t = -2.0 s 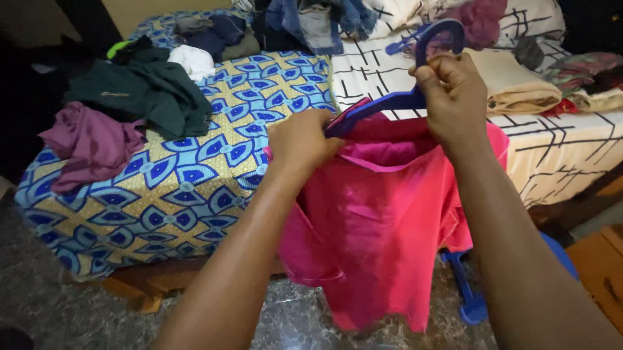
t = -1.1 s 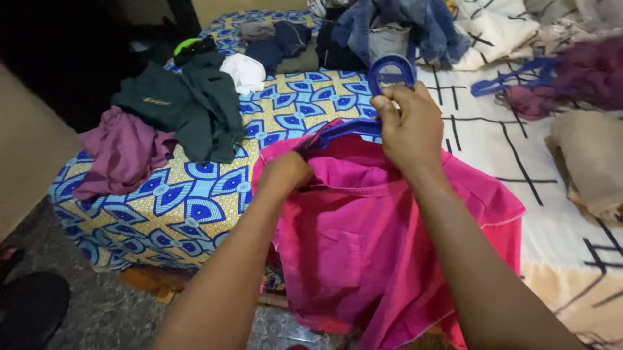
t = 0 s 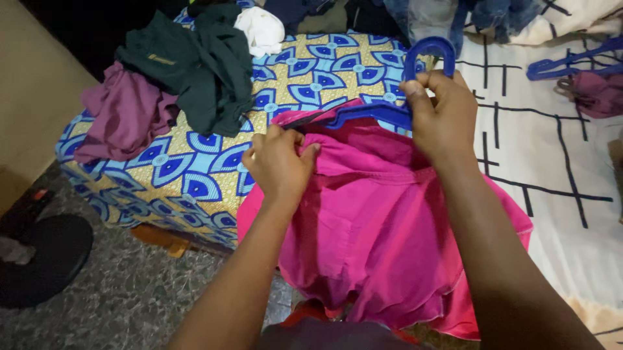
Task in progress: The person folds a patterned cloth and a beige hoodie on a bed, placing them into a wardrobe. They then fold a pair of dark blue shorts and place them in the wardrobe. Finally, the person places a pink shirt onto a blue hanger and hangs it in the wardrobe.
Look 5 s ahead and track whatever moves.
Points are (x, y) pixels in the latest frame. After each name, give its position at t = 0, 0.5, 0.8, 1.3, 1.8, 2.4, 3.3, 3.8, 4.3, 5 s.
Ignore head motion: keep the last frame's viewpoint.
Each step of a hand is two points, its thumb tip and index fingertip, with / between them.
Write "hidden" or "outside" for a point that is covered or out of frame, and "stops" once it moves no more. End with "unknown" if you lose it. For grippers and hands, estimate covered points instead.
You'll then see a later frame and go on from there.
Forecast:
pink shirt: (375, 224) (378, 222) (370, 215) (368, 219) (362, 207) (353, 199) (351, 204) (353, 203) (358, 200) outside
blue plastic hanger: (407, 115) (427, 122) (421, 117) (391, 136) (378, 110) (378, 110) (378, 110) (374, 121) (406, 120) outside
left hand: (317, 145)/(300, 142) (306, 142)/(296, 140) (302, 114)/(295, 114) (293, 164)/(290, 156) (308, 151)/(312, 135) (300, 137)/(299, 132) (296, 135)/(295, 131) (334, 139)/(333, 116) (370, 159)/(381, 139) outside
right hand: (408, 87)/(413, 84) (426, 93)/(425, 93) (427, 92)/(423, 92) (400, 137)/(423, 139) (332, 144)/(329, 148) (334, 148)/(327, 150) (371, 142)/(372, 145) (401, 129)/(396, 136) (407, 135)/(394, 152) outside

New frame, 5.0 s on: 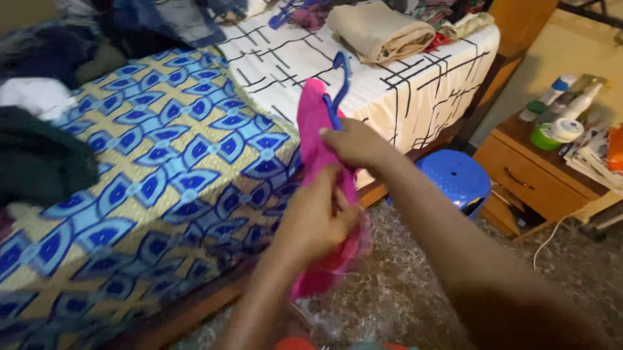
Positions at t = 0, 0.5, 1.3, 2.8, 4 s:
pink shirt: (323, 185) (396, 223) (336, 262) (307, 311) (336, 302)
blue plastic hanger: (334, 115) (440, 132) (429, 174) (318, 265) (246, 254)
left hand: (354, 210)/(342, 186) (255, 181)/(244, 158) (240, 263)/(246, 236) (280, 245)/(293, 212) (265, 230)/(271, 233)
right hand: (322, 131)/(329, 142) (430, 129)/(422, 110) (420, 161)/(418, 147) (357, 216)/(365, 197) (458, 234)/(456, 207)

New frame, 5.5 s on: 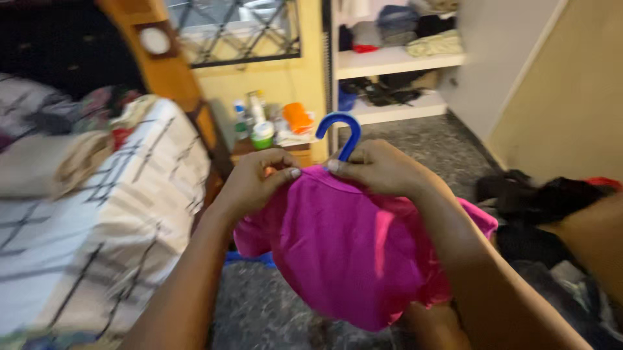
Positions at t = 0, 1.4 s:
pink shirt: (350, 248) outside
blue plastic hanger: (343, 158) outside
left hand: (297, 174)/(296, 172) outside
right hand: (330, 167)/(340, 175) outside

